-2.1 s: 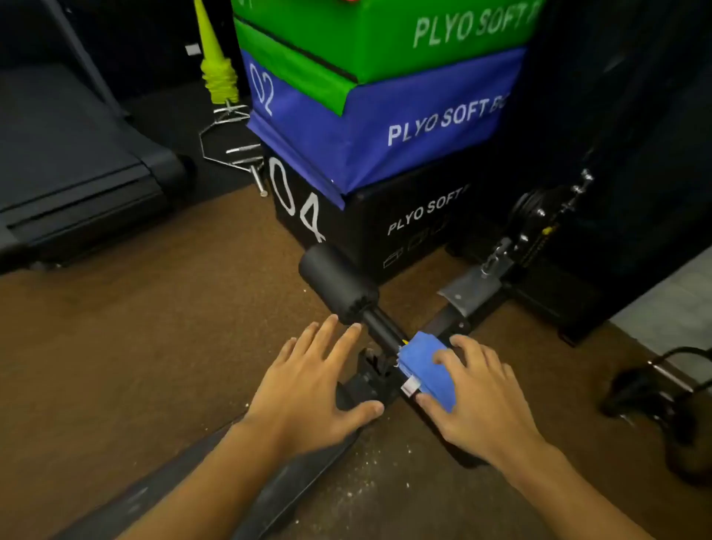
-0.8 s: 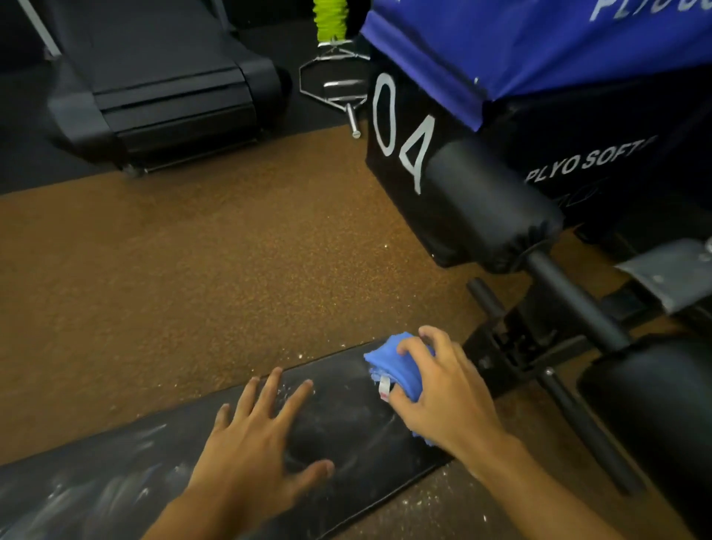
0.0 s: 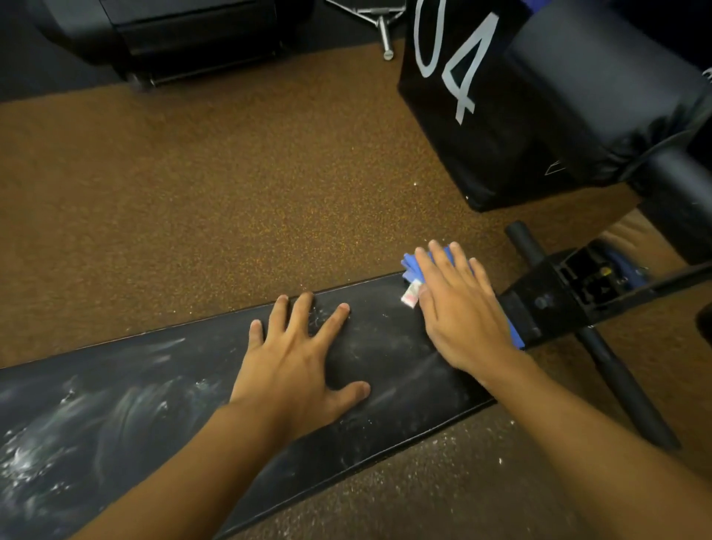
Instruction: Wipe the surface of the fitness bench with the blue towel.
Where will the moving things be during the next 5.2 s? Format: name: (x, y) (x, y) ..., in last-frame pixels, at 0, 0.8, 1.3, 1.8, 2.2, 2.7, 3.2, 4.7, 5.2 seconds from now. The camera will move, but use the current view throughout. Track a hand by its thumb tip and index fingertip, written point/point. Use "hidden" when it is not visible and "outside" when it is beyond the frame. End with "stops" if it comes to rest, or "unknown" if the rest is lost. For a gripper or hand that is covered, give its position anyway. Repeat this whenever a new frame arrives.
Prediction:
blue towel: (448, 289) (458, 292) (453, 284) (437, 288) (427, 280) (412, 299) (419, 298) (426, 283) (417, 290)
left hand: (371, 384)/(344, 296) (370, 385)/(345, 299) (370, 386)/(345, 300) (370, 385)/(343, 299) (370, 385)/(344, 300) (370, 384)/(344, 298) (370, 383)/(344, 299) (313, 412)/(283, 320) (311, 414)/(282, 322)
right hand: (427, 287)/(423, 252) (441, 299)/(441, 255) (432, 286)/(441, 244) (418, 300)/(417, 257) (408, 286)/(407, 248) (401, 325)/(393, 282) (413, 327)/(400, 284) (406, 287)/(407, 251) (395, 297)/(398, 259)

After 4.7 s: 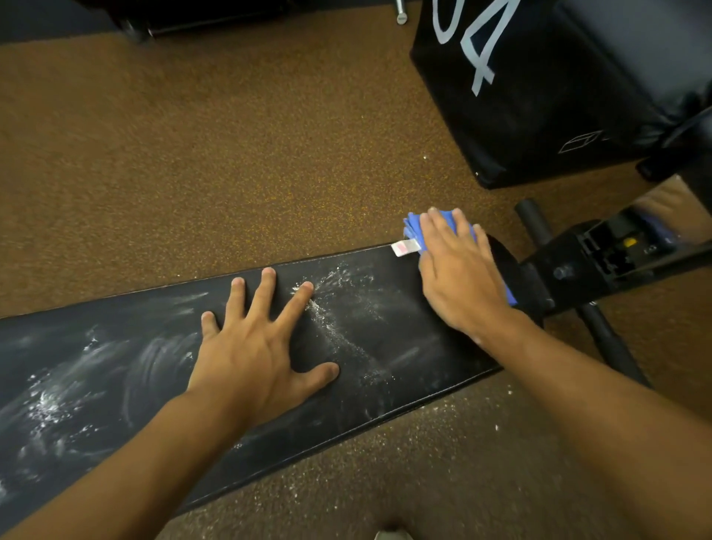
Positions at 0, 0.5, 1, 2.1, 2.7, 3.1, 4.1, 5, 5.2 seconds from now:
blue towel: (451, 248) (442, 255) (413, 255) (455, 255) (437, 299) (425, 308) (404, 346) (396, 305) (377, 265)
left hand: (341, 366)/(309, 278) (340, 368)/(308, 280) (339, 368)/(307, 279) (339, 365)/(308, 279) (339, 370)/(308, 282) (341, 370)/(309, 282) (285, 409)/(255, 308) stops
right hand: (431, 252)/(431, 216) (420, 260)/(423, 223) (393, 266)/(388, 228) (445, 262)/(444, 227) (423, 324)/(421, 278) (410, 331)/(413, 284) (401, 376)/(388, 324) (390, 322)/(382, 275) (357, 272)/(362, 233)

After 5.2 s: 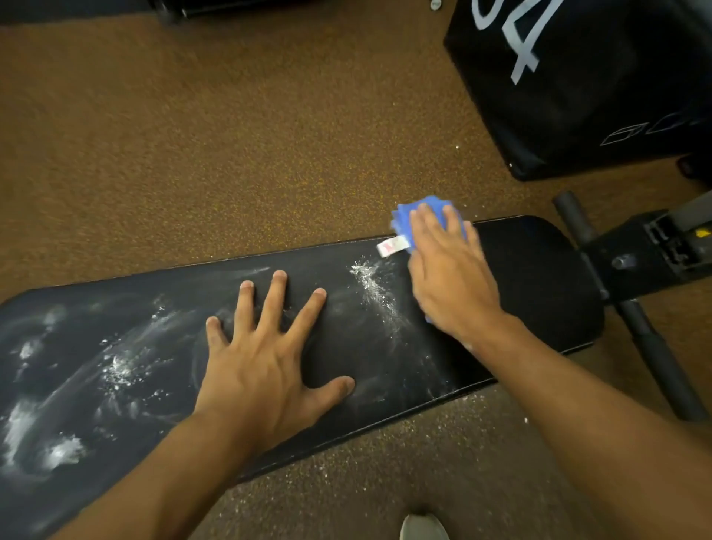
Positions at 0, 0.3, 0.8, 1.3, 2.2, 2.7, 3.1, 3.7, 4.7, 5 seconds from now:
blue towel: (436, 247) (450, 265) (437, 251) (421, 249) (404, 260) (347, 286) (342, 274) (361, 309) (352, 296) (355, 350)
left hand: (354, 381)/(320, 287) (355, 381)/(320, 285) (353, 381)/(319, 288) (334, 380)/(301, 278) (238, 391)/(205, 288) stops
right hand: (417, 253)/(420, 215) (441, 271)/(436, 231) (421, 248)/(424, 214) (401, 251)/(404, 216) (385, 266)/(390, 224) (340, 306)/(332, 261) (326, 289)/(327, 246) (358, 327)/(343, 281) (339, 307)/(336, 261) (364, 372)/(339, 325)

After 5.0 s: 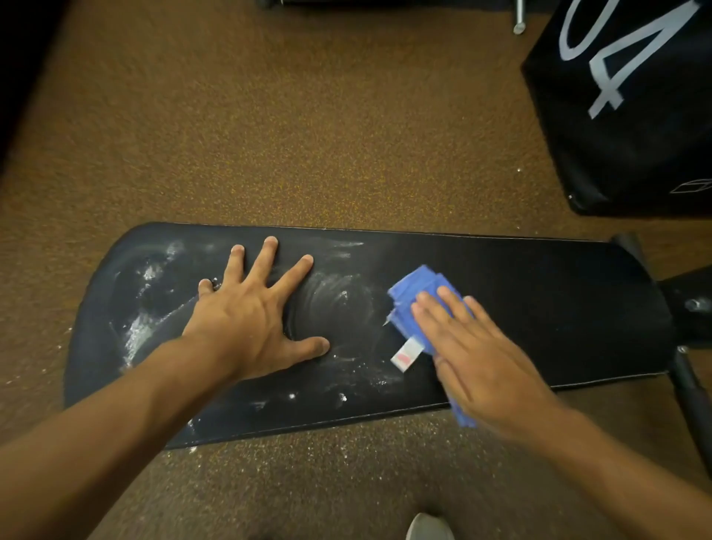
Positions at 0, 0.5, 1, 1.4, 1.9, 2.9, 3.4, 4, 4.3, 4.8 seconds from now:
blue towel: (436, 332) (479, 318) (466, 300) (426, 313) (392, 310) (411, 280) (392, 252) (343, 272) (341, 245) (313, 264)
left hand: (332, 343)/(310, 252) (332, 344)/(310, 252) (333, 345)/(311, 253) (333, 345)/(311, 252) (331, 343)/(309, 252) (274, 366)/(246, 269) stops
right hand: (442, 353)/(423, 306) (475, 330)/(468, 282) (453, 314)/(454, 269) (412, 331)/(411, 283) (382, 329)/(378, 281) (406, 291)/(400, 249) (383, 250)/(388, 215) (337, 287)/(329, 246) (328, 247)/(335, 213) (305, 279)/(302, 236)

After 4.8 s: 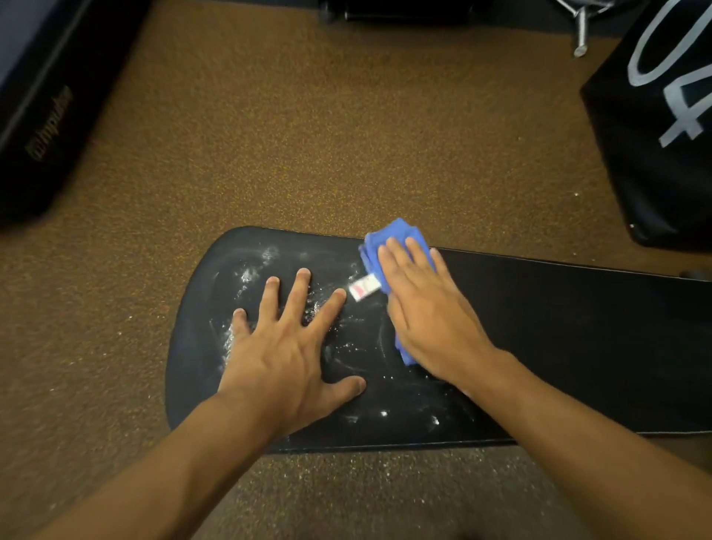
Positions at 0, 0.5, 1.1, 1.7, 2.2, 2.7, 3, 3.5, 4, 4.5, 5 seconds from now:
blue towel: (405, 281) (421, 307) (436, 284) (402, 288) (394, 315) (429, 341) (445, 306) (433, 320) (417, 335) (405, 369) (364, 375)
left hand: (369, 379)/(342, 282) (369, 379)/(342, 281) (369, 377)/(342, 282) (369, 378)/(342, 283) (353, 375)/(329, 276) (279, 378)/(265, 272) stops
right hand: (399, 295)/(392, 251) (420, 328)/(404, 281) (431, 291)/(430, 250) (392, 305)/(390, 260) (387, 336)/(382, 286) (423, 363)/(417, 310) (433, 315)/(438, 272) (416, 327)/(428, 283) (401, 348)/(411, 298) (394, 391)/(394, 335) (349, 408)/(349, 348)

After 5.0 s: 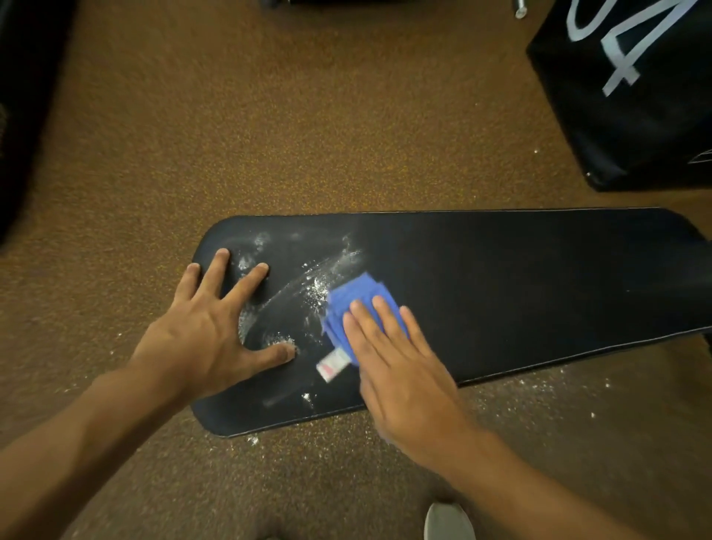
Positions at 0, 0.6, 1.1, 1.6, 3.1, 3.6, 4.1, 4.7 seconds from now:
blue towel: (373, 336) (385, 322) (373, 310) (374, 267) (345, 235) (316, 245) (321, 243) (330, 266)
left hand: (296, 350)/(260, 256) (297, 349)/(260, 255) (297, 348)/(259, 257) (297, 347)/(259, 256) (296, 346)/(259, 254) (296, 344)/(258, 253) (285, 406)/(263, 323) (289, 388)/(259, 293)
right hand: (364, 367)/(354, 314) (382, 341)/(367, 293) (370, 325)/(355, 281) (367, 276)/(364, 235) (333, 241)/(332, 205) (309, 257)/(302, 220) (310, 253)/(303, 215) (332, 281)/(313, 241)

